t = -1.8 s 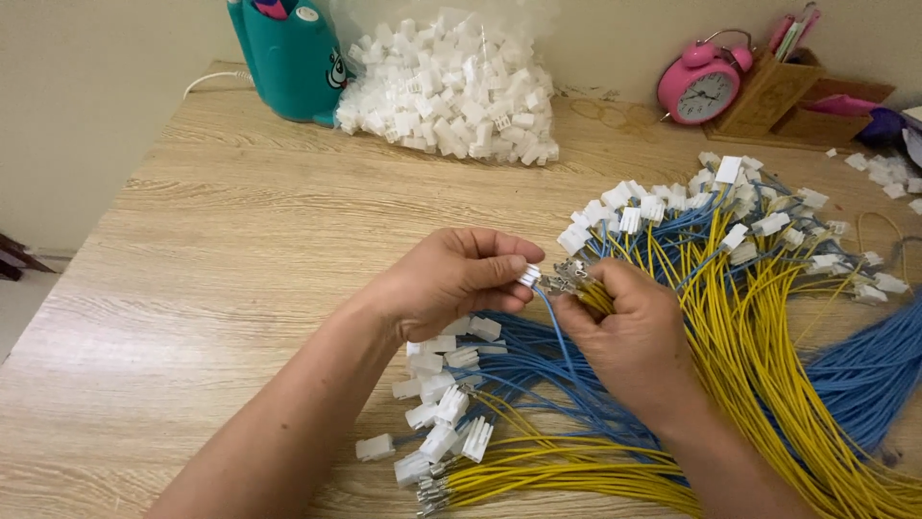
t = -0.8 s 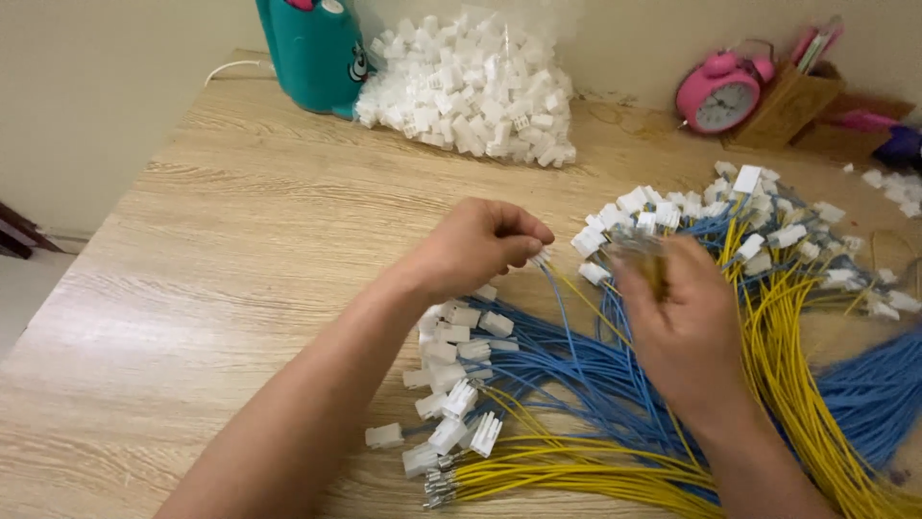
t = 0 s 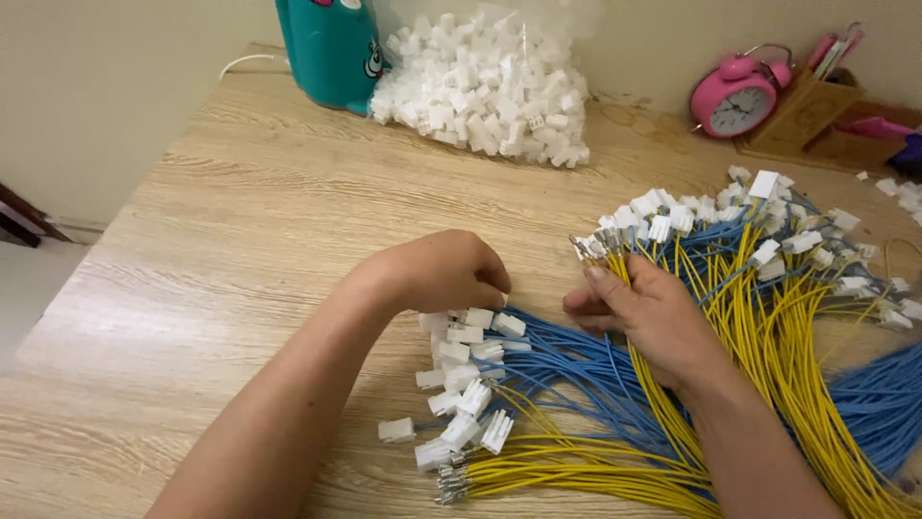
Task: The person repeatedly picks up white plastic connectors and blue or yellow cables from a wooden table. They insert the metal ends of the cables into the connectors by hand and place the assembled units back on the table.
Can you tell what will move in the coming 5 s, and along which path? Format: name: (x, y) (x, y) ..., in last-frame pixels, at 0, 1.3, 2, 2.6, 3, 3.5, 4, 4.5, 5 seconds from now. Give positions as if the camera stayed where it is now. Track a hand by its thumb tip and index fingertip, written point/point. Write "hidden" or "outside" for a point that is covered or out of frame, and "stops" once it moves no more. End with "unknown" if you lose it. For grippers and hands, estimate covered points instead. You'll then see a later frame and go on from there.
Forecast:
bunch of yellow cables with metal ends: (618, 268) (631, 266) (632, 270) (635, 269) (634, 277) (637, 280) (625, 288) (615, 284) (616, 276)
white connector with blue cable: (501, 300) (535, 263) (548, 254) (542, 251) (546, 255) (550, 260) (560, 274) (560, 276) hidden
left hand: (508, 299)/(512, 289) (554, 252)/(558, 260) (544, 244)/(562, 239) (536, 257)/(554, 237) (537, 263)/(555, 240) (546, 269)/(562, 245) (552, 284)/(570, 262) (556, 283)/(573, 261) (535, 268)/(541, 242)
right hand: (593, 269)/(588, 278) (599, 266)/(594, 279) (593, 271)/(613, 294) (593, 261)/(620, 302) (587, 269)/(602, 297) (591, 275)/(608, 295) (590, 279)/(603, 302) stops

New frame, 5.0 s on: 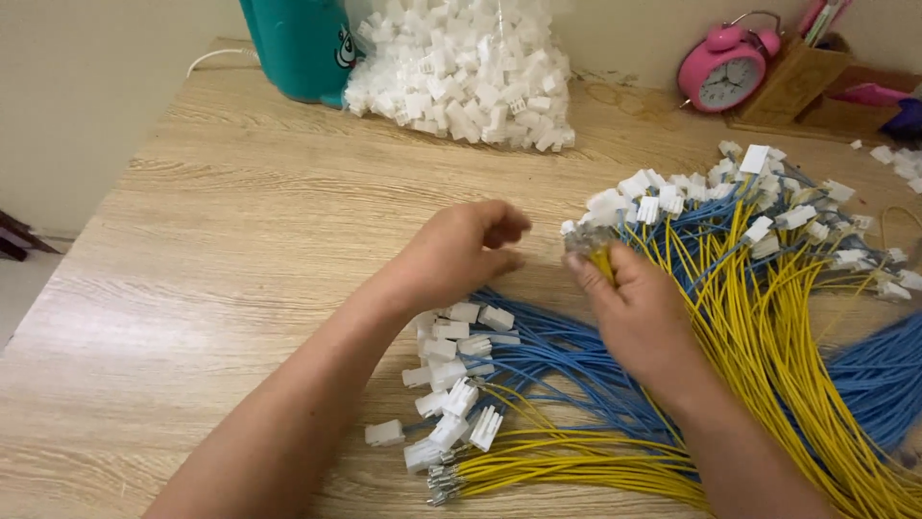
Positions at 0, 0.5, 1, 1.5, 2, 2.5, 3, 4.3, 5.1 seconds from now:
bunch of yellow cables with metal ends: (601, 262) (608, 258) (608, 257) (618, 254) (602, 261) (602, 260) (604, 261) (626, 261) (630, 279)
white connector with blue cable: hidden hidden (490, 252) (509, 217) (546, 252) (528, 243) (534, 246) (534, 227) (557, 238)
left hand: (518, 258)/(524, 230) (526, 280)/(516, 283) (495, 271)/(505, 248) (508, 220)/(518, 214) (557, 248)/(565, 251) (554, 248)/(562, 246) (553, 248)/(556, 254) (534, 219)/(548, 211) (544, 241)/(546, 231)
right hand: (569, 262)/(585, 293) (568, 252)/(572, 287) (574, 258)/(574, 276) (585, 248)/(581, 264) (579, 263)/(586, 282) (579, 256)/(579, 285) (580, 260)/(593, 276) (590, 262)/(595, 270) (581, 268)/(598, 277)

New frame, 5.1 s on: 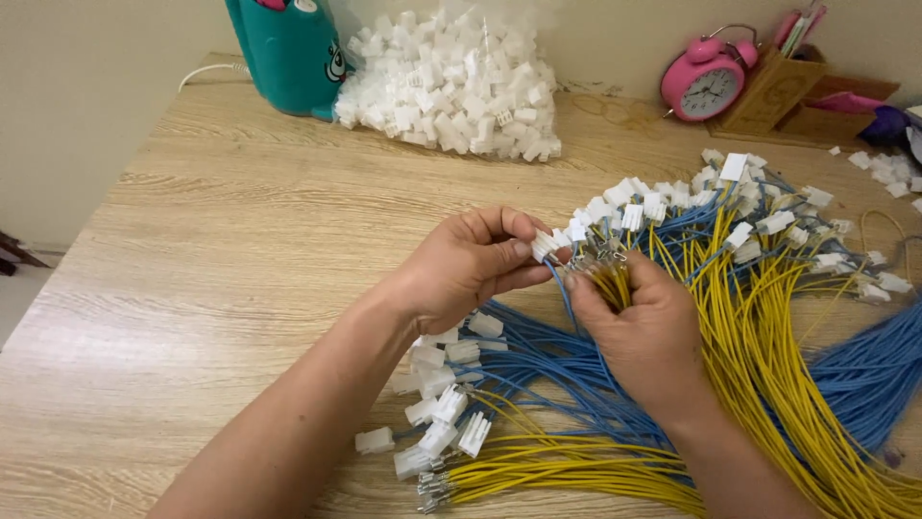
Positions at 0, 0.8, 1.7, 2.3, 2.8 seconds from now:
bunch of yellow cables with metal ends: (614, 285) (613, 283) (616, 285) (614, 282) (602, 259)
white connector with blue cable: (543, 247) (543, 245) (537, 248) (542, 248) (524, 238)
left hand: (531, 249)/(532, 240) (535, 248)/(559, 221) (532, 257)/(549, 233) (533, 255)/(551, 233) (516, 243)/(532, 221)
right hand: (567, 276)/(584, 283) (572, 281)/(591, 296) (569, 268)/(588, 292) (572, 275)/(600, 298) (559, 257)/(574, 274)

